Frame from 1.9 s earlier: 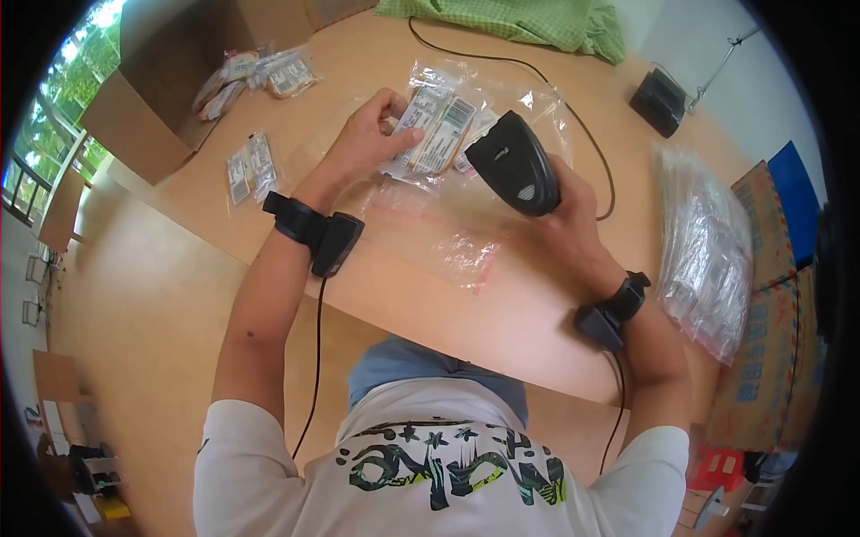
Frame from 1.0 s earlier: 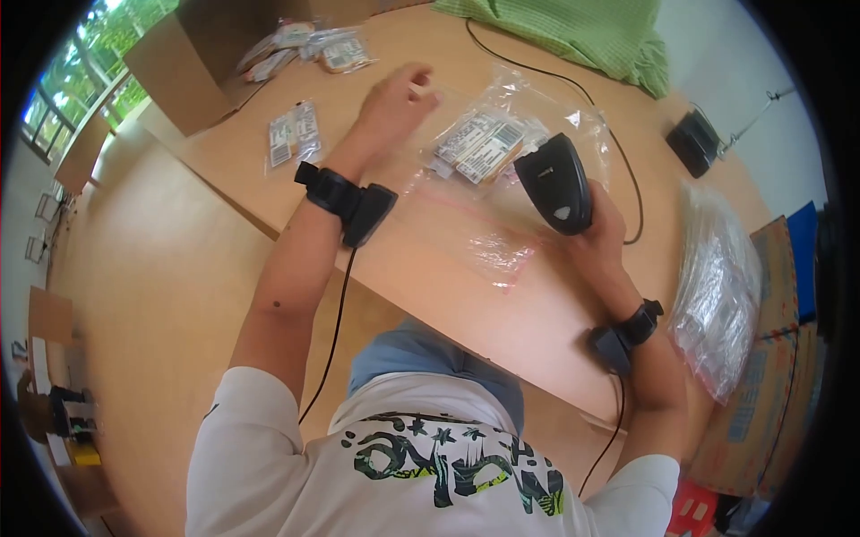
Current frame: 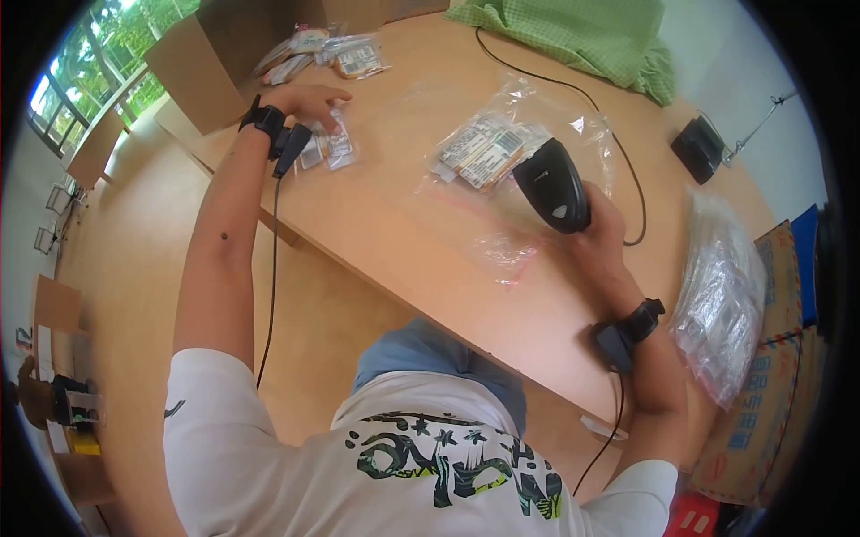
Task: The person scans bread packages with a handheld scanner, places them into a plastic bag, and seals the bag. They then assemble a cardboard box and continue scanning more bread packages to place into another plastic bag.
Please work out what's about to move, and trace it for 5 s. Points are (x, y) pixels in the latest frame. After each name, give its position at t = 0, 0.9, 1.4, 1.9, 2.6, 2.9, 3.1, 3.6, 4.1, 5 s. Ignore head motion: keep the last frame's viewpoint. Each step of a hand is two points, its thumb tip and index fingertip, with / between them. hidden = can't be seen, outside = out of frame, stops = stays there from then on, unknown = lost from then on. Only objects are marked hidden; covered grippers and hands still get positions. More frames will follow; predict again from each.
black handheld barcode scanner: (554, 185) (578, 167) (582, 166) (569, 177) (556, 192) (557, 188) (562, 183) (568, 178) (579, 171) (570, 171)
wrapped bread slice: (327, 141) (515, 102) (525, 111) (497, 143) stops
wrapped bread slice: (357, 59) (357, 59) (357, 59) (357, 59) (361, 51) (376, 35) (402, 55) (478, 58) (434, 114) (499, 110)
left hand: (351, 131)/(352, 103) (476, 94)/(462, 87) (485, 100)/(467, 96) (463, 93)/(447, 85) (368, 73)/(338, 62) (356, 63)/(356, 49) (362, 52)/(365, 40) (438, 76)/(452, 61) (408, 50)/(413, 27) (479, 93)/(482, 85)
right hand: (552, 224)/(566, 182) (574, 199)/(587, 171) (574, 195)/(590, 169) (565, 203)/(577, 179) (552, 223)/(566, 189) (554, 219)/(569, 184) (561, 212)/(574, 184) (564, 206)/(574, 180) (572, 198)/(585, 174) (568, 206)/(578, 176)

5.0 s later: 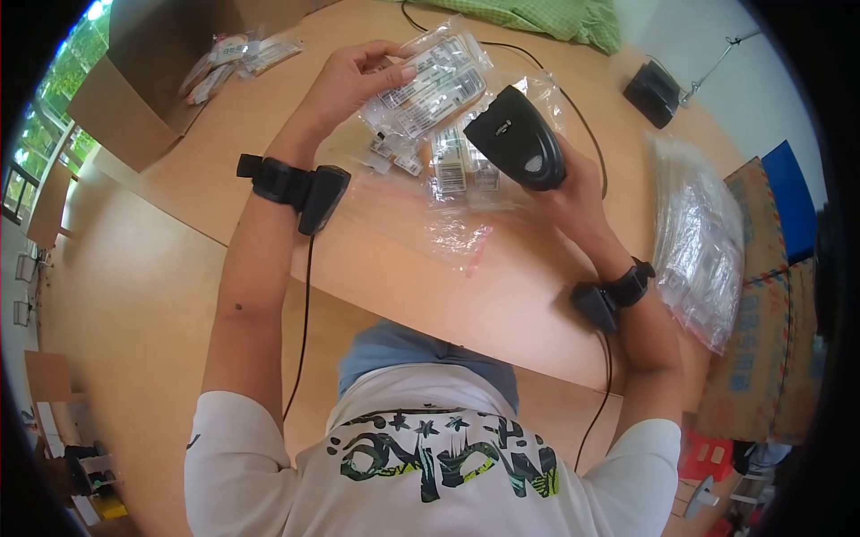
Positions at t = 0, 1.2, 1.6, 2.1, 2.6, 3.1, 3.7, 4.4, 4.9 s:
black handheld barcode scanner: (517, 138) (599, 75) (585, 88) (593, 97) stops
wrapped bread slice: (399, 152) (399, 152) (399, 152) (399, 152) (508, 187) (576, 169) (725, 252) (718, 293) (701, 287)
wrapped bread slice: (465, 168) (465, 168) (465, 168) (465, 168) (515, 178) (587, 187) (733, 271) (724, 321) (714, 313)
wrapped bread slice: (430, 85) (424, 60) (416, 72) (454, 103) (528, 106) (593, 147) (698, 162) (712, 199) (697, 191)
wrapped bread slice: hidden hidden hidden hidden (500, 155) (537, 107) (648, 93) (685, 224) (655, 210)
left hand: (404, 71)/(406, 62) (386, 61)/(392, 52) (377, 69)/(389, 69) (423, 108)/(417, 100) (509, 119)/(499, 96) (545, 174)/(551, 134) (617, 285)/(645, 265) (676, 324)/(702, 312) (687, 262)/(694, 245)
right hand: (521, 176)/(527, 142) (594, 106)/(615, 74) (587, 108)/(595, 88) (512, 131)/(499, 137) (533, 128)/(519, 113) (607, 154)/(572, 136) (735, 202)/(696, 155) (761, 287)/(745, 232) (760, 292)/(729, 198)

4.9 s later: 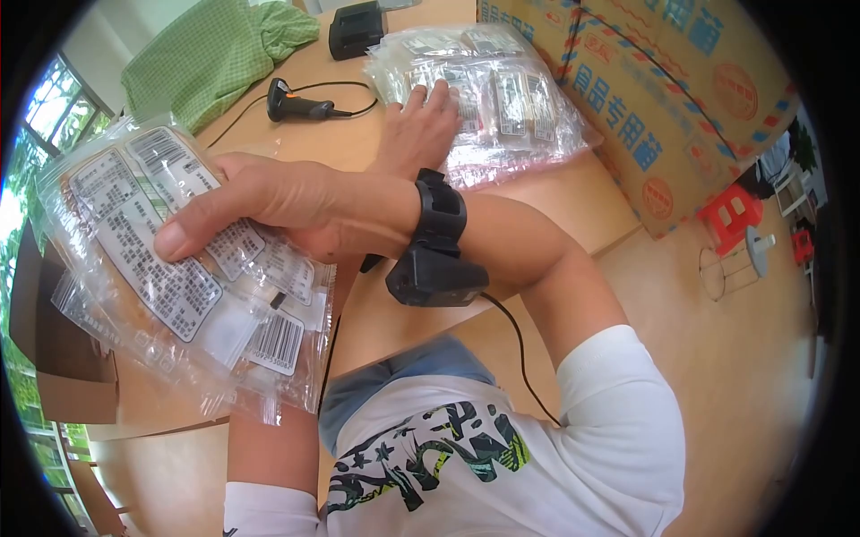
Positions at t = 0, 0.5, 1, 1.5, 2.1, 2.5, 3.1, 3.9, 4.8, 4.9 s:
wrapped bread slice: (155, 309) (155, 312) (211, 219) (301, 213) (304, 220) (301, 223) (291, 210) stops
wrapped bread slice: (222, 271) (223, 275) (218, 213) (312, 207) (308, 208) (308, 213) stops
wrapped bread slice: (141, 246) (142, 250) (211, 165) (295, 188) (294, 174) (310, 199) (314, 196) (218, 319) (176, 285) (184, 281)
wrapped bread slice: (114, 322) (114, 324) (221, 154) (282, 183) (285, 176) stops
clear plastic bag with red zip strip: (218, 269) (218, 269) (218, 269) (218, 269) (149, 264) (141, 270) (160, 307) (148, 341) (175, 345) (170, 366)
left hand: (454, 129)/(447, 109) (492, 149)/(480, 104) (406, 236)/(400, 180) (182, 284)/(176, 265) (178, 278)/(177, 274) (166, 272)/(168, 270) (199, 326)/(197, 328) (210, 345)/(199, 337) (257, 369)/(237, 343) (226, 374)/(202, 348)
right hand: (162, 245)/(141, 220) (165, 245)/(143, 232) (226, 107)/(212, 117) (302, 188)/(309, 147) (318, 194)/(317, 139) (348, 241)/(334, 159) (350, 224)/(337, 150) (273, 324)/(220, 283) (197, 302)/(191, 262) (210, 291)/(201, 252)

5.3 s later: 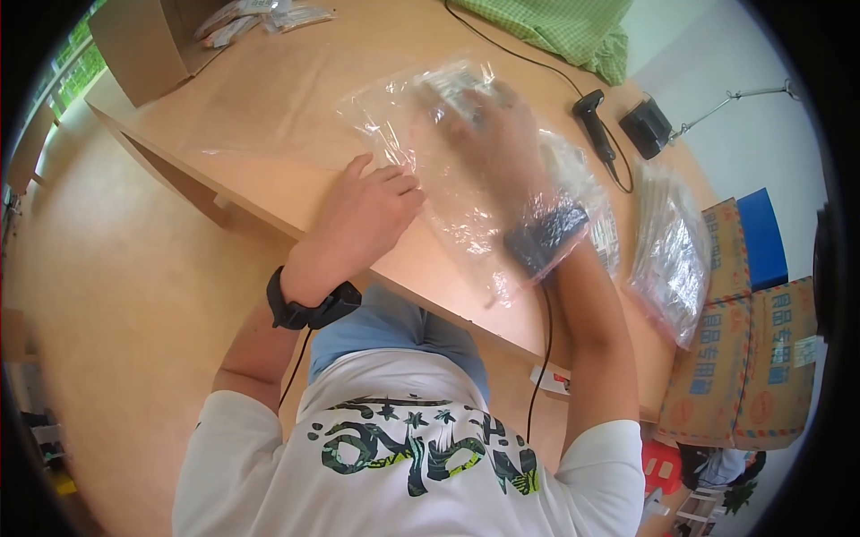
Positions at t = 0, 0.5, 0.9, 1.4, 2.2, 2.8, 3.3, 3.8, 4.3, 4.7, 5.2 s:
wrapped bread slice: (598, 226) (598, 226) (598, 226) (598, 226) (600, 252) (549, 207) (569, 248) (555, 230) (445, 165) (362, 132) (356, 133)
clear plastic bag with red zip strip: (464, 181) (465, 176) (460, 171) (497, 166) (470, 159) (475, 155) (453, 152) (465, 173) (479, 186) (470, 174) (450, 168)
left hand: (409, 210)/(412, 200) (405, 211)/(410, 193) (408, 212)/(411, 192) (468, 261)/(481, 194) (506, 270)/(504, 258) (510, 258)/(514, 250) (484, 255)/(487, 245) (450, 256)/(463, 238) (493, 277)/(518, 271) (497, 279)/(517, 272) (475, 273)/(499, 269)
right hand: (456, 125)/(479, 92) (465, 133)/(475, 103) (486, 145)/(484, 139) (553, 233)/(549, 190) (607, 294)/(619, 243) (560, 252)/(563, 198) (587, 280)/(587, 240) (558, 273)/(568, 229) (458, 237)/(454, 198) (367, 175)/(379, 135) (384, 175)/(381, 130)

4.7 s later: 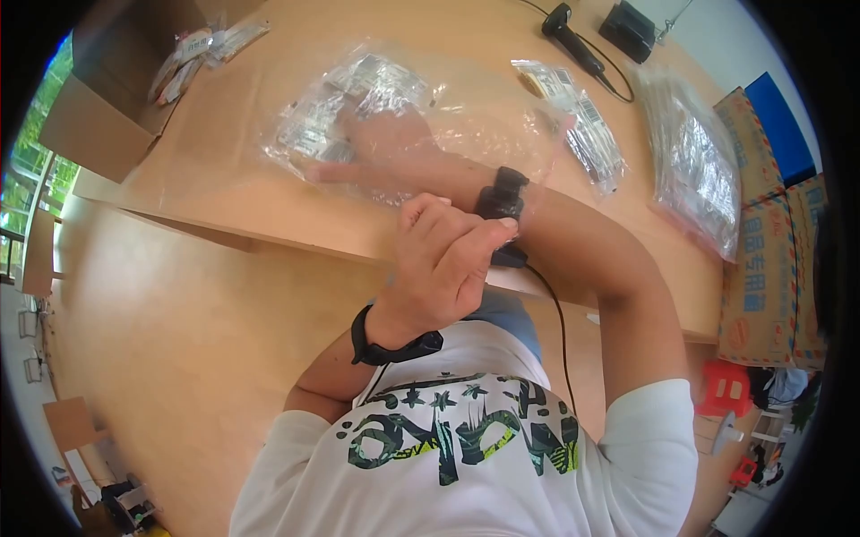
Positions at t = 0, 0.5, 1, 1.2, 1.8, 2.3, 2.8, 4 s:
wrapped bread slice: (594, 148) (594, 148) (596, 135) (594, 139) (560, 239) (443, 96) (454, 106) (454, 106)
wrapped bread slice: (548, 86) (548, 86) (548, 86) (548, 86) (548, 86) (548, 86) (548, 86) (621, 184)
clear plastic bag with red zip strip: (417, 134) (397, 135) (431, 139) (419, 144) (415, 128) (414, 133) (418, 145) (414, 138)
left hand: (489, 237)/(505, 225) (468, 236)/(487, 226) (513, 251)/(506, 195) (502, 239)/(511, 192) (483, 190)/(488, 175) (507, 221)/(516, 207) (513, 278)/(500, 223) (467, 204)/(465, 196)
right hand: (338, 168)/(339, 124) (357, 161)/(339, 118) (578, 183)/(589, 134) (586, 183)/(614, 125) (604, 280)/(571, 215) (462, 151)/(477, 98) (570, 165)/(576, 144) (641, 220)/(613, 168)

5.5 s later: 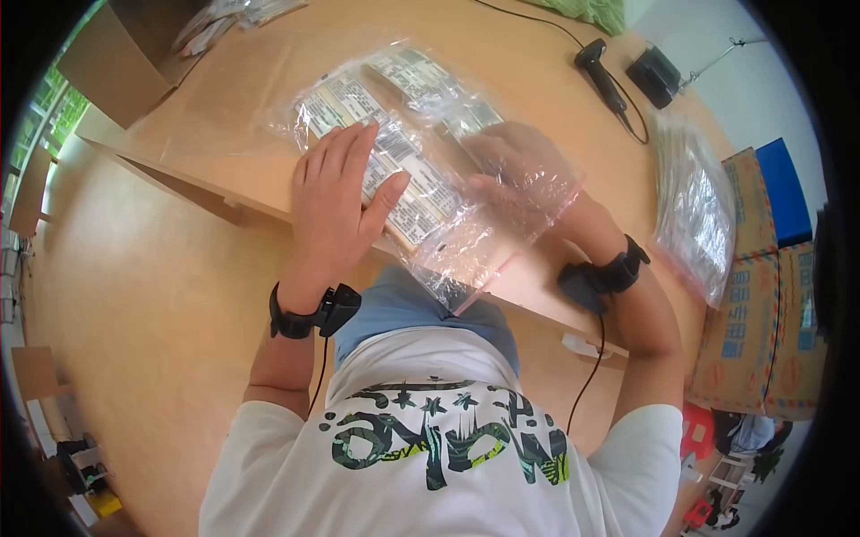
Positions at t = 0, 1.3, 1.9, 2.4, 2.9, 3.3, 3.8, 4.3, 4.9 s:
wrapped bread slice: (470, 124) (511, 141) outside (476, 187) (460, 185) (452, 176) (471, 210) stops
wrapped bread slice: (336, 111) (419, 64) (440, 46) (457, 32) (509, 94) stops
wrapped bread slice: (410, 75) (477, 86) (436, 78) (399, 73) (444, 106) (444, 106) (444, 106) (428, 120) (442, 113)
clear plastic bag with red zip strip: (430, 168) (495, 109) outside (479, 133) (523, 174) (513, 178) (504, 183) (489, 180) (483, 181)
left hand: (401, 178)/(376, 131) (453, 108)/(477, 89) unknown
right hand: (476, 190)/(471, 137) (547, 166)/(546, 131) unknown

